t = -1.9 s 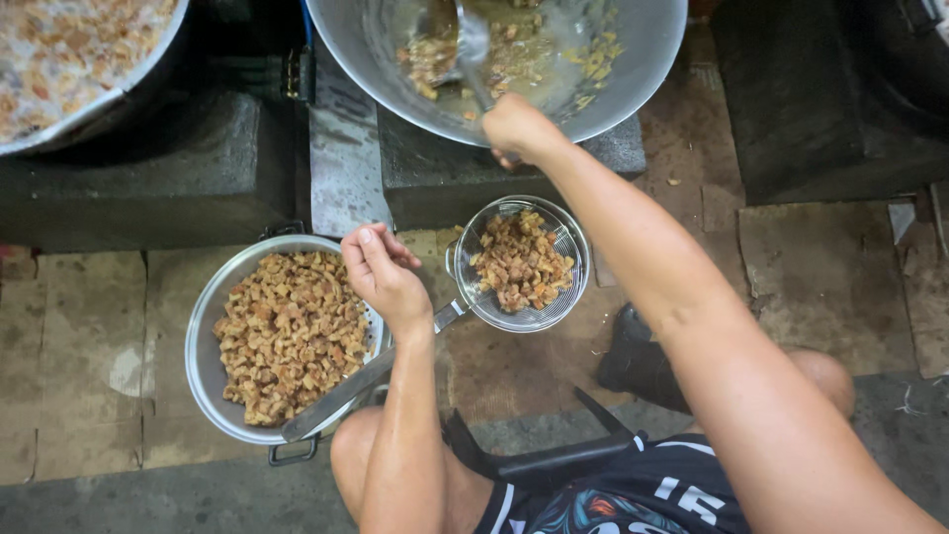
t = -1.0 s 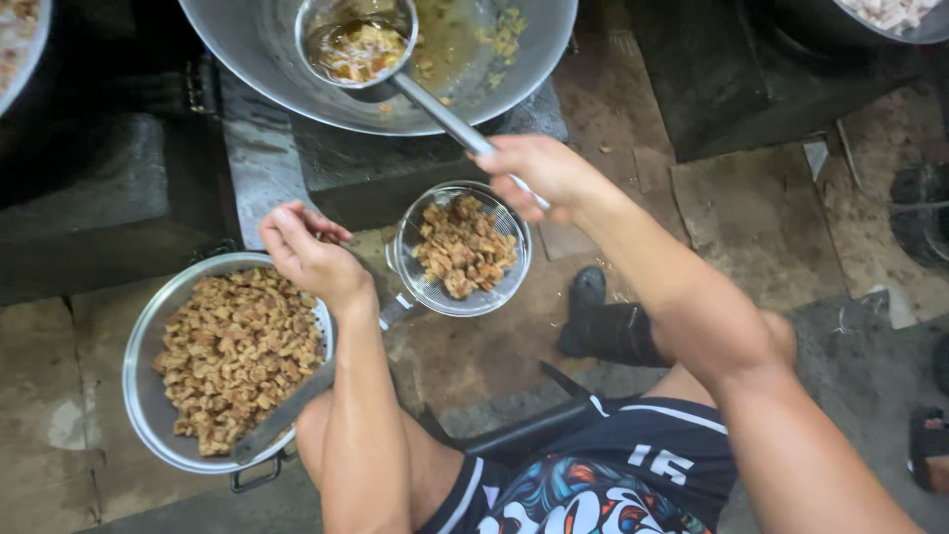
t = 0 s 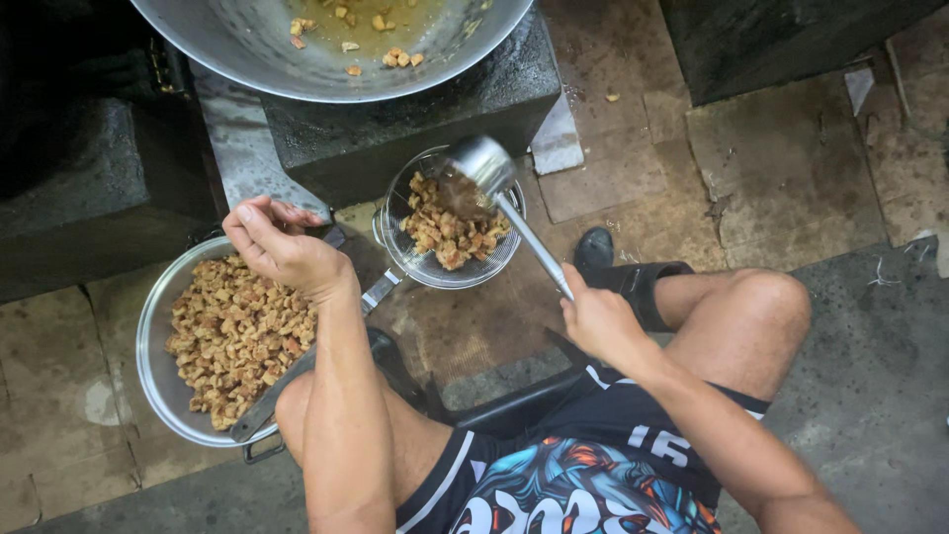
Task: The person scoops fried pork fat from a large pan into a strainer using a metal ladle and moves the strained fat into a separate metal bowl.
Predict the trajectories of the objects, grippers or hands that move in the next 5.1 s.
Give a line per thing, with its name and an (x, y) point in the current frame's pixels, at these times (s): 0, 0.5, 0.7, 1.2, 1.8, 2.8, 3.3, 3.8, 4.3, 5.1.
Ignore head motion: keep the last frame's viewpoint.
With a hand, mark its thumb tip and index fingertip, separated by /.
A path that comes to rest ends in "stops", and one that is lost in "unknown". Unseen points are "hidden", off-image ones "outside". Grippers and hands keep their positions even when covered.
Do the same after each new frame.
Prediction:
metal ladle: (500, 200) (504, 205) (509, 230) outside outside (357, 53) (509, 215) (513, 216) (554, 216) (404, 27)
left hand: (240, 213)/(265, 206) (242, 209)/(268, 203) (234, 210)/(264, 204) (224, 221)/(255, 213) (195, 222)/(227, 214) (197, 221)/(231, 215) (217, 220)/(250, 213) (220, 217)/(252, 211) (213, 220)/(245, 213) (187, 239)/(219, 229)
right hand: (567, 304)/(568, 264) (571, 319)/(573, 276) (594, 326)/(572, 302) (505, 87)/(503, 79) (372, 51)/(373, 55) (465, 148)/(454, 142) (601, 323)/(585, 294) (588, 332)/(591, 288) (657, 329)/(624, 304) (524, 62)/(497, 23)

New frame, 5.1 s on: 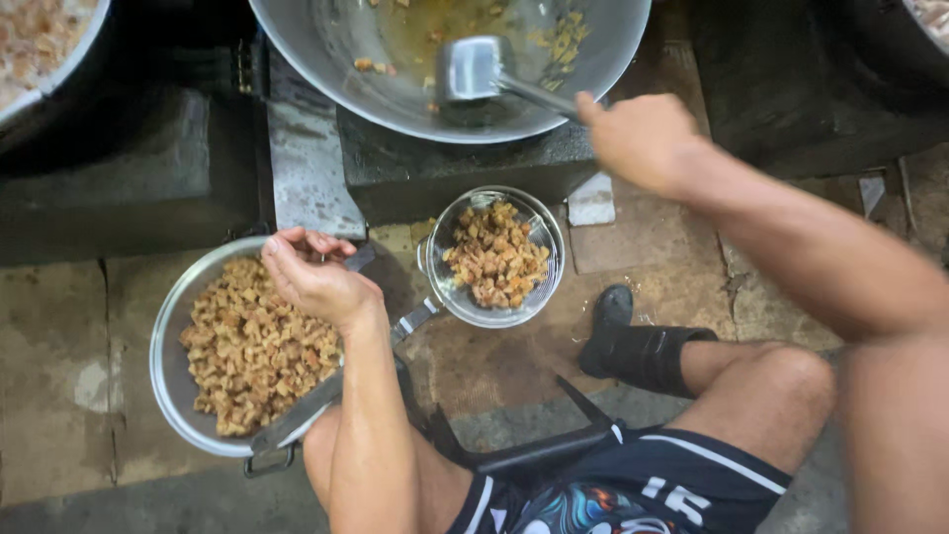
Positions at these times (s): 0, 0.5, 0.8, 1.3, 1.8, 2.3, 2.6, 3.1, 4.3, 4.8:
metal ladle: (501, 82) (471, 91) (419, 9) outside (497, 24) (499, 19) (461, 35) (400, 55) (554, 261) (571, 268)
left hand: (267, 249)/(297, 243) (266, 243)/(298, 237) (260, 248)/(292, 240) (256, 239)/(286, 233) (262, 238)/(294, 234) (260, 244)/(291, 238) (259, 243)/(291, 237) (262, 238)/(292, 236) (302, 232)/(326, 231) (305, 230)/(332, 228)
right hand: (609, 134)/(588, 94) (589, 164)/(562, 115) (541, 105)/(514, 47) (536, 56)/(511, 6) (588, 93)/(566, 42) (533, 107)/(544, 96) (487, 115)/(499, 106) (464, 115)/(458, 109) (604, 374)/(610, 342) (643, 367)/(611, 356)

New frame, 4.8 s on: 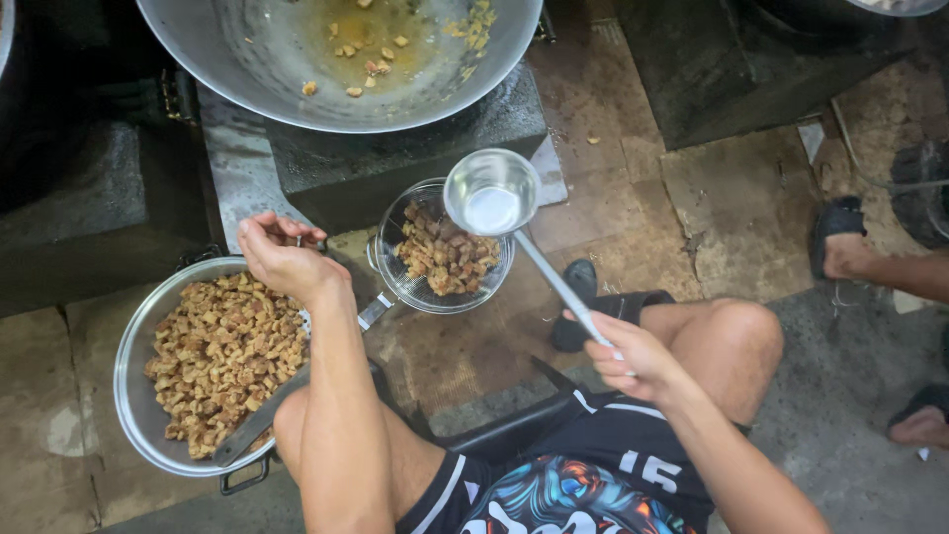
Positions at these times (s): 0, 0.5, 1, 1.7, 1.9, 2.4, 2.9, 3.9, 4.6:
metal ladle: (517, 234) (458, 20) (394, 59) (301, 30) (309, 47) (326, 44) (402, 98) (496, 230) (471, 35)
left hand: (241, 226)/(269, 221) (227, 232)/(256, 226) (204, 241)/(234, 234) (202, 241)/(229, 240) (203, 240)/(233, 236) (216, 232)/(243, 228) (217, 224)/(247, 221) (241, 221)/(266, 216) (237, 238)/(263, 235)
right hand: (597, 318)/(569, 314) (522, 111)/(525, 107) (445, 131)/(456, 131) (349, 95)/(358, 103) (374, 111)/(378, 118) (365, 106)/(377, 120) (504, 199)/(484, 180) (573, 340)/(567, 295) (531, 128)/(536, 138)

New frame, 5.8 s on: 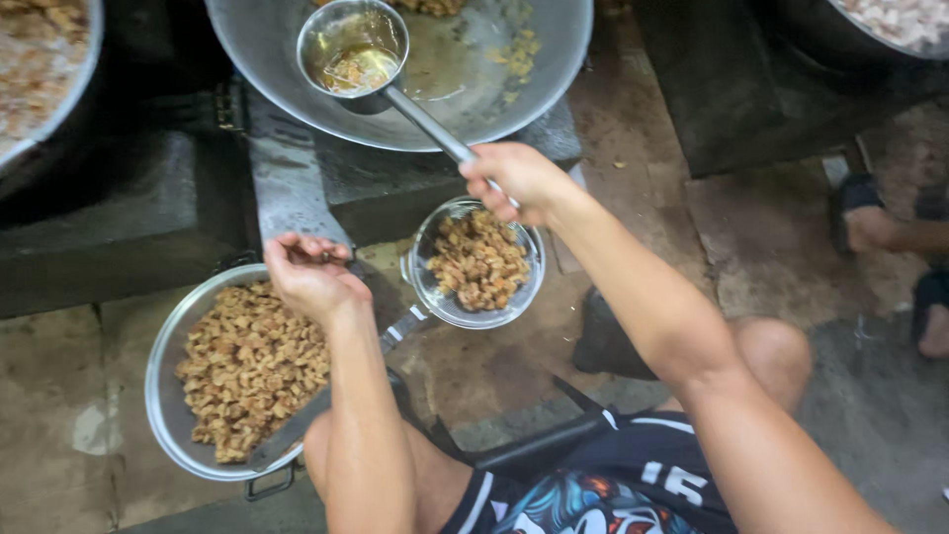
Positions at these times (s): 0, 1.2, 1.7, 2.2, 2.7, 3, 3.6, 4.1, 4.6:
metal ladle: (389, 92) (520, 251) (559, 252) (480, 51) (438, 54) (384, 78) (485, 124) (544, 249) (526, 254)
left hand: (270, 242)/(293, 243) (281, 241)/(304, 238) (277, 247)/(301, 244) (270, 250)/(293, 247) (258, 253)/(286, 248) (262, 249)/(287, 247) (274, 244)/(298, 242) (286, 242)/(311, 240) (290, 239)/(312, 238)
right hand: (468, 170)/(467, 169) (592, 364)/(591, 320) (639, 360)/(621, 327) (525, 120)/(528, 124) (474, 121)/(481, 119) (436, 122)/(440, 127) (598, 231)/(573, 206) (616, 360)/(610, 321) (597, 367)/(597, 322)

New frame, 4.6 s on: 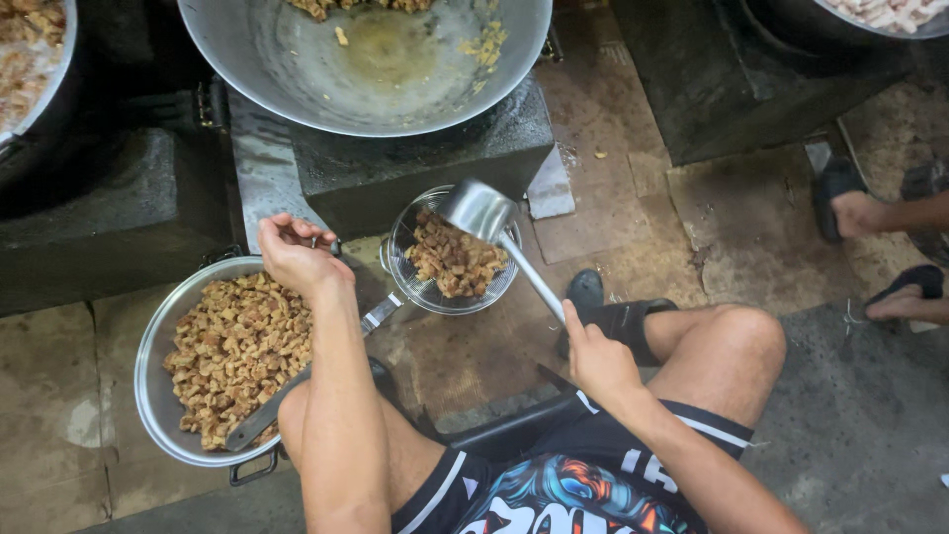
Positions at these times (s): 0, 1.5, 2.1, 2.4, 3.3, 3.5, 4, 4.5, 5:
metal ladle: (501, 237) (330, 28) (315, 51) (335, 73) (508, 230) (502, 236) (524, 233) (443, 55) (443, 87)
left hand: (262, 222)/(284, 220) (244, 228)/(266, 222) (239, 234)/(260, 232) (244, 230)/(265, 228) (315, 212)/(332, 214) (318, 208)/(335, 210) (315, 213)/(335, 214) (315, 200)/(330, 204) (327, 180)/(339, 193)
right hand: (573, 347)/(572, 302) (400, 105)/(399, 87) (386, 114)/(382, 109) (407, 126)/(402, 116) (576, 343)/(578, 297) (575, 344)/(570, 302) (580, 349)/(576, 310) (484, 149)/(479, 122) (471, 122)/(463, 133)

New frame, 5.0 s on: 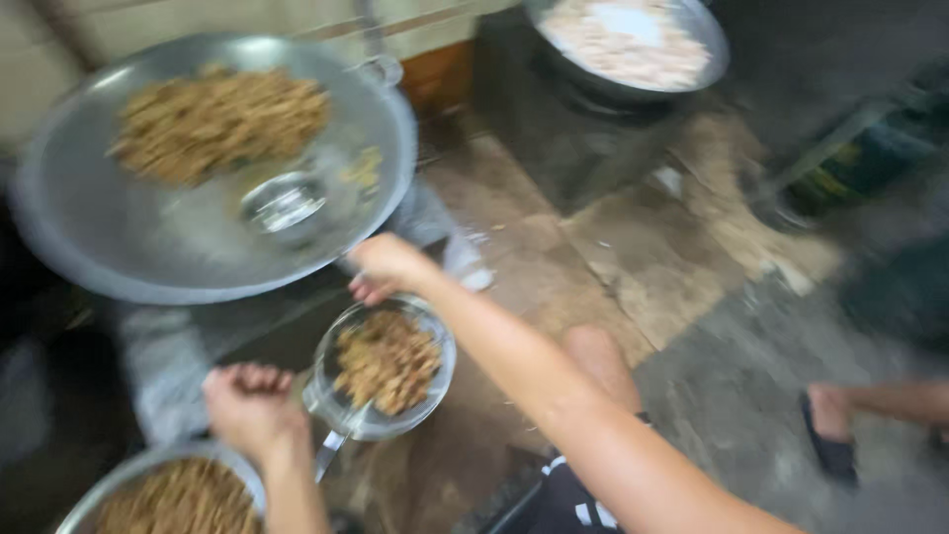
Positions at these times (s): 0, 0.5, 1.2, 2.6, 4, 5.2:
metal ladle: (311, 228) (386, 156) hidden hidden hidden hidden
left hand: (215, 367)/(232, 375) (248, 314)/(288, 325) (824, 37)/(823, 60) outside outside outside
right hand: (349, 250)/(346, 260) (429, 204)/(417, 201) outside outside outside outside

